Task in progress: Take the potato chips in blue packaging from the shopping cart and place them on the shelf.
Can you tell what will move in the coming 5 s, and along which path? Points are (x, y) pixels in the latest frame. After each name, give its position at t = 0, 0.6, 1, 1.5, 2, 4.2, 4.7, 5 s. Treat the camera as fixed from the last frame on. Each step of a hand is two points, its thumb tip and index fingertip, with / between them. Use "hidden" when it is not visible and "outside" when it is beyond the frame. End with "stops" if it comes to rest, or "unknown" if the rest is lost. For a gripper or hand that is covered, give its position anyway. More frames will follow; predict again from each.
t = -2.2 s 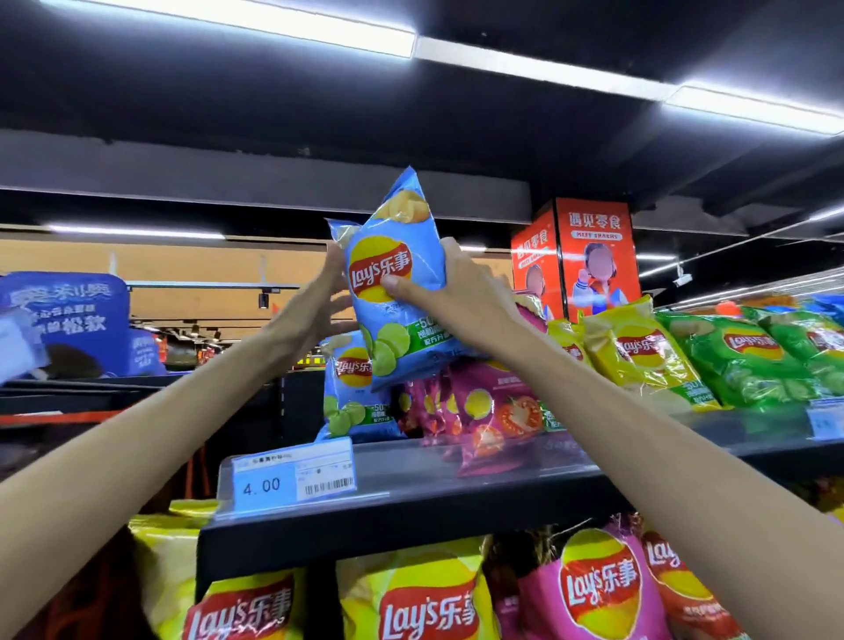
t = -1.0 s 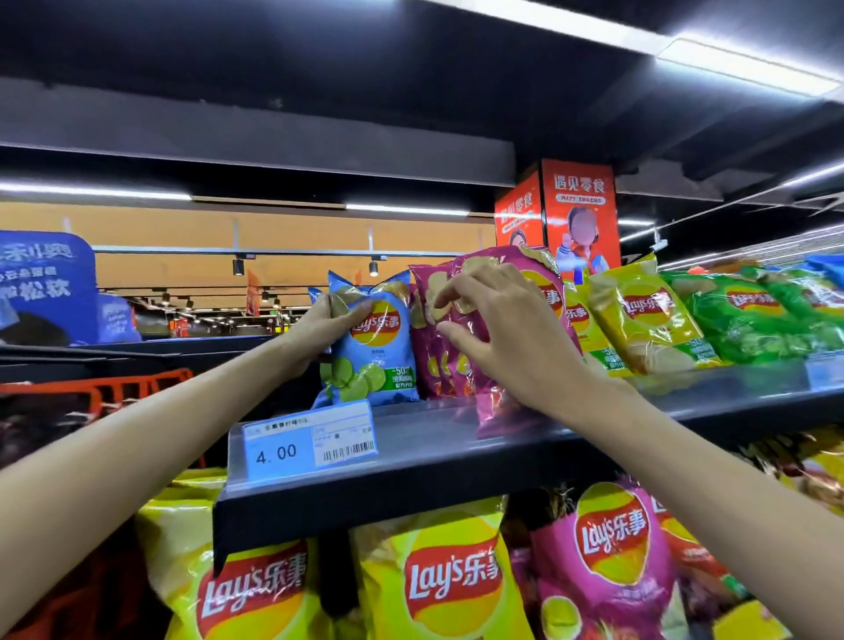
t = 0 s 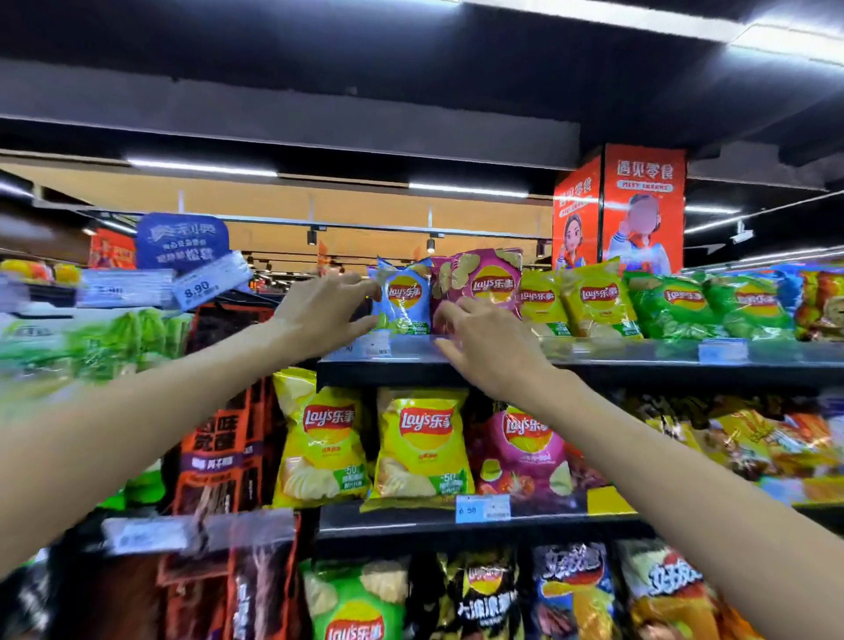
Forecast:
left hand: (379, 315)/(378, 289) outside unknown
right hand: (435, 335)/(437, 307) outside unknown

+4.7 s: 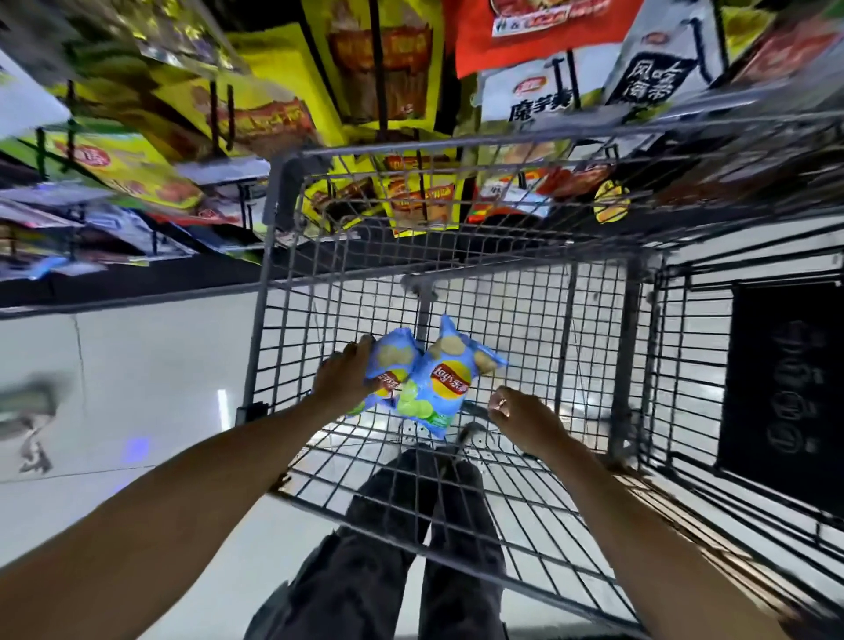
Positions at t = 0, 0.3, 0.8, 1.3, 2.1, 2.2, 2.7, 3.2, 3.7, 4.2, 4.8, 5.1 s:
blue Lay's chip bag: (390, 368) (382, 337) (384, 340) (380, 341) outside outside hidden hidden hidden hidden hidden hidden
blue Lay's chip bag: (446, 379) (448, 378) (434, 365) (449, 364) outside outside hidden hidden hidden hidden hidden hidden
left hand: (387, 380)/(367, 338) (393, 341)/(367, 320) (392, 348)/(363, 324) (384, 350)/(350, 318) outside outside unknown
right hand: (491, 412)/(491, 408) (459, 411)/(473, 391) (417, 384)/(456, 364) (428, 374)/(466, 360) outside outside unknown

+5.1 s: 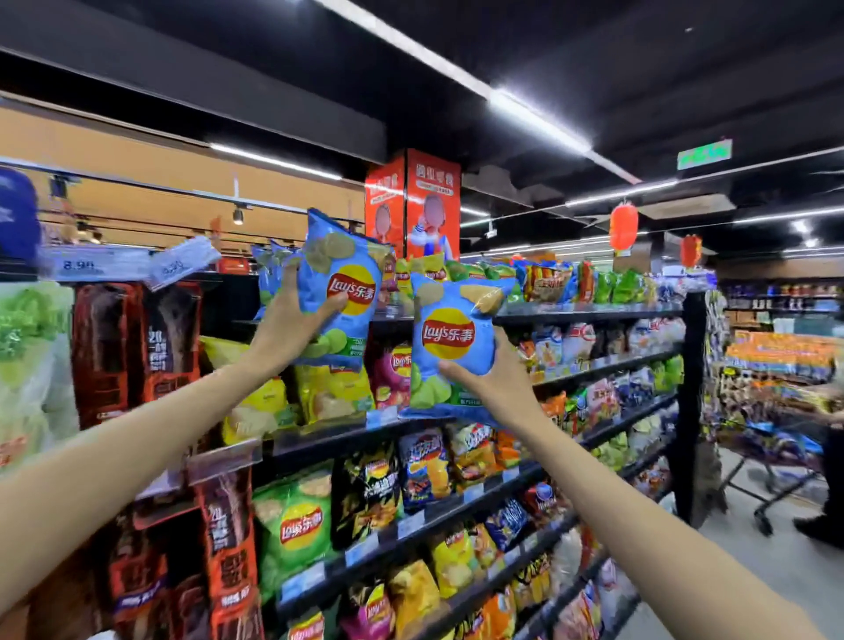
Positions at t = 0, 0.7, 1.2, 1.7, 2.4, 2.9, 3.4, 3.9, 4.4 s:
blue Lay's chip bag: (340, 290) (329, 235) (321, 263) (319, 268) (311, 275) (315, 298) hidden hidden hidden
blue Lay's chip bag: (455, 344) (398, 264) (384, 260) (380, 259) (356, 248) (320, 249) (312, 271) stops
left hand: (352, 293)/(305, 257) (323, 236)/(298, 224) (314, 264)/(292, 252) (315, 270)/(304, 268) (303, 272)/(289, 278) (308, 236)/(297, 226) (307, 264)/(290, 250) (312, 267)/(300, 253) (301, 298)/(305, 284)
right hand: (439, 361)/(467, 329) (390, 274)/(401, 256) (379, 266)/(387, 251) (376, 266)/(385, 251) (351, 254)/(362, 240) (315, 252)/(329, 237) (313, 277)/(327, 241) (316, 286)/(331, 243) (324, 341)/(319, 324)

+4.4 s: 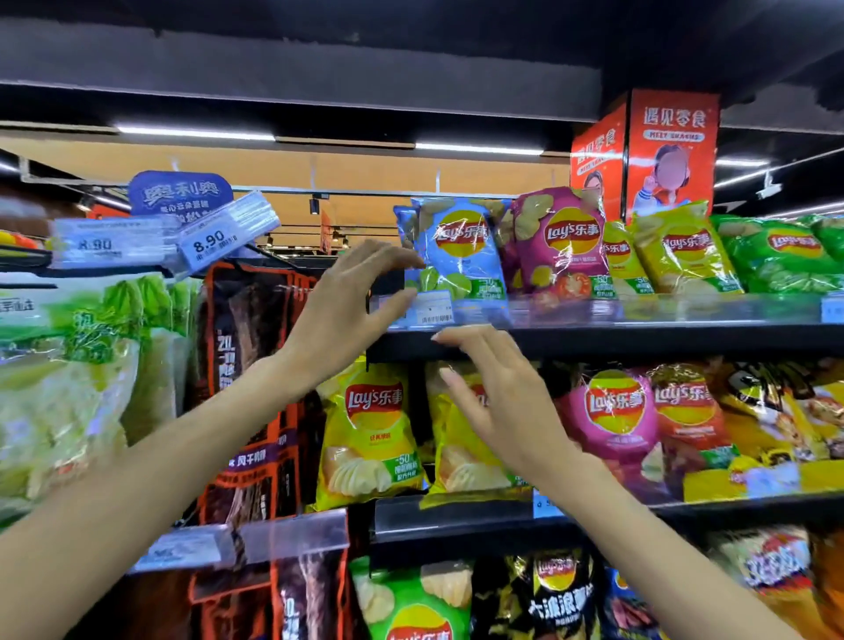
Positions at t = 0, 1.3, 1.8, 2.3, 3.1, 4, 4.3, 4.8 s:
left hand: (411, 291)/(420, 267) (356, 451)/(329, 363) (353, 453)/(329, 364) (341, 452)/(322, 361) (366, 462)/(373, 398) (593, 425)/(559, 369) (587, 430)/(562, 371) (673, 430)/(655, 384)
right hand: (446, 369)/(440, 337) (378, 471)/(389, 394) (476, 458)/(489, 401) (458, 466)/(481, 390) (509, 455)/(515, 399) (612, 465)/(609, 404) (619, 467)/(613, 404) (714, 435)/(720, 388)

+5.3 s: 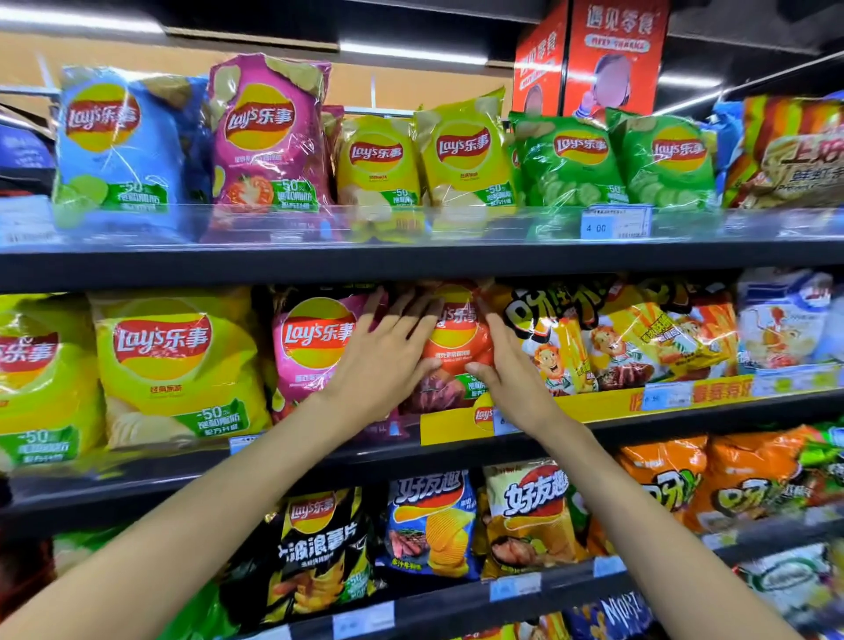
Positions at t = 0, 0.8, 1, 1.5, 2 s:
left hand: (437, 358)/(425, 314) (324, 184)/(339, 153) (217, 50)/(222, 10) (239, 64)/(224, 87) (235, 72)/(230, 72)
right hand: (466, 360)/(483, 315) (433, 262)/(419, 235) (319, 186)/(327, 134) (283, 188)/(321, 140) (271, 193)/(306, 124)

